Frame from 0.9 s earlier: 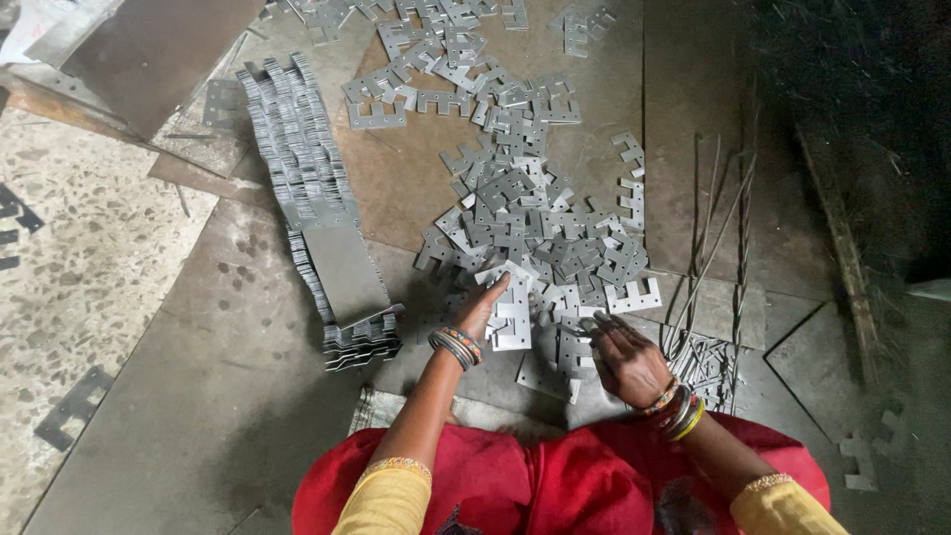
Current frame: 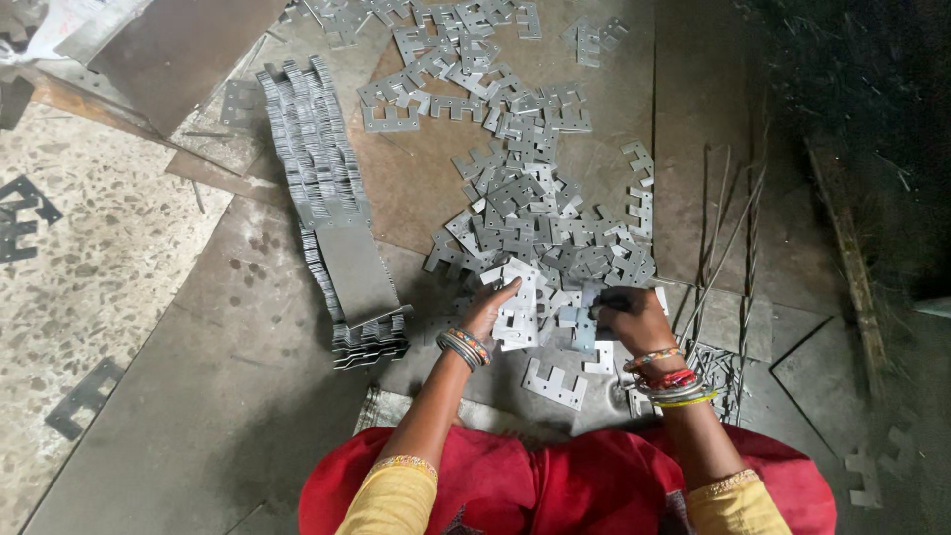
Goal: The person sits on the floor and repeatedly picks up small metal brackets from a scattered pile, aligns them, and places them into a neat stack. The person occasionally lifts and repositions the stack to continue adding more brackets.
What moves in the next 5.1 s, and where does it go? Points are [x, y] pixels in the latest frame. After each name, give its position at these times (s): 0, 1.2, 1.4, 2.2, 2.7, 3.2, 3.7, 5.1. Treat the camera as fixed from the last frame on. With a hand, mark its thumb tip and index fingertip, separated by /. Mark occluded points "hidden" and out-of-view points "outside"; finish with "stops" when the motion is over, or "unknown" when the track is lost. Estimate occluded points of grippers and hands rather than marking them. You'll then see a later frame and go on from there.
E-shaped metal bracket: [651, 302] [651, 302] [651, 302] [641, 302] [579, 289] hidden hidden hidden
E-shaped metal bracket: hidden hidden hidden hidden hidden [634, 301] [600, 298] hidden
left hand: [516, 283]/[524, 280] [510, 277]/[515, 275] [510, 278]/[517, 273] [516, 292]/[523, 290] [505, 277]/[514, 286] [513, 294]/[512, 283] [511, 286]/[508, 274] [492, 286]/[493, 283]
right hand: [596, 310]/[595, 299] [586, 317]/[592, 300] [574, 315]/[595, 291] [642, 316]/[636, 285] [619, 298]/[618, 272] [644, 303]/[649, 300] [600, 293]/[601, 284] [606, 253]/[588, 245]

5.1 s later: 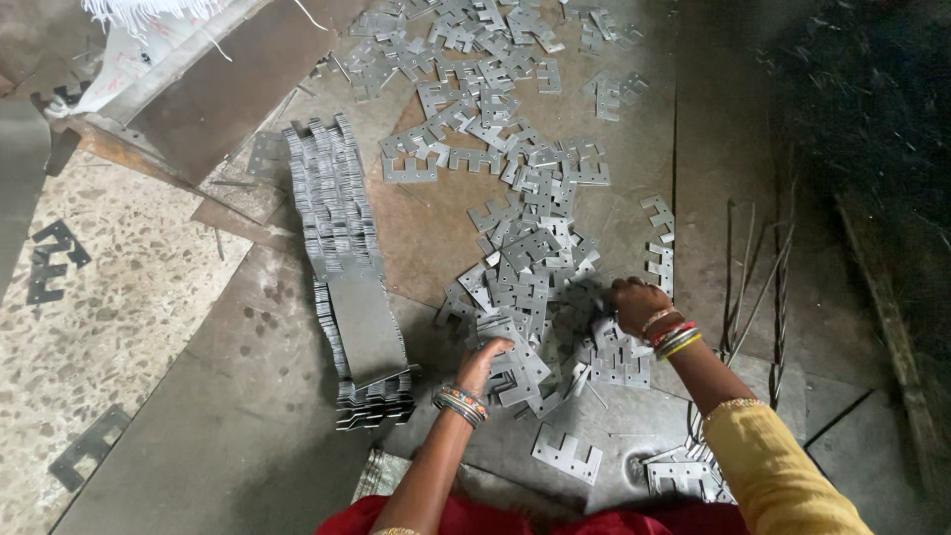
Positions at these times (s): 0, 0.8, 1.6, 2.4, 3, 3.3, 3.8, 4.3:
bunch of E-shaped metal brackets: [514, 361] [512, 365] [509, 351] [502, 350] [494, 350] stops
E-shaped metal bracket: hidden hidden hidden [552, 278] [543, 307] hidden hidden hidden
E-shaped metal bracket: hidden hidden hidden hidden hidden [527, 258] [563, 307] hidden
left hand: [508, 343]/[509, 339] [506, 338]/[515, 333] [501, 332]/[510, 335] [493, 324]/[506, 322] [471, 312]/[490, 318] [484, 325]/[498, 326] [478, 314]/[483, 303] [491, 322]/[491, 313]
right hand: [626, 310]/[608, 301] [635, 335]/[627, 323] [597, 339]/[615, 294] [556, 294]/[550, 276] [571, 326]/[570, 296] [548, 308]/[528, 276] [588, 332]/[578, 314] [542, 284]/[563, 273]

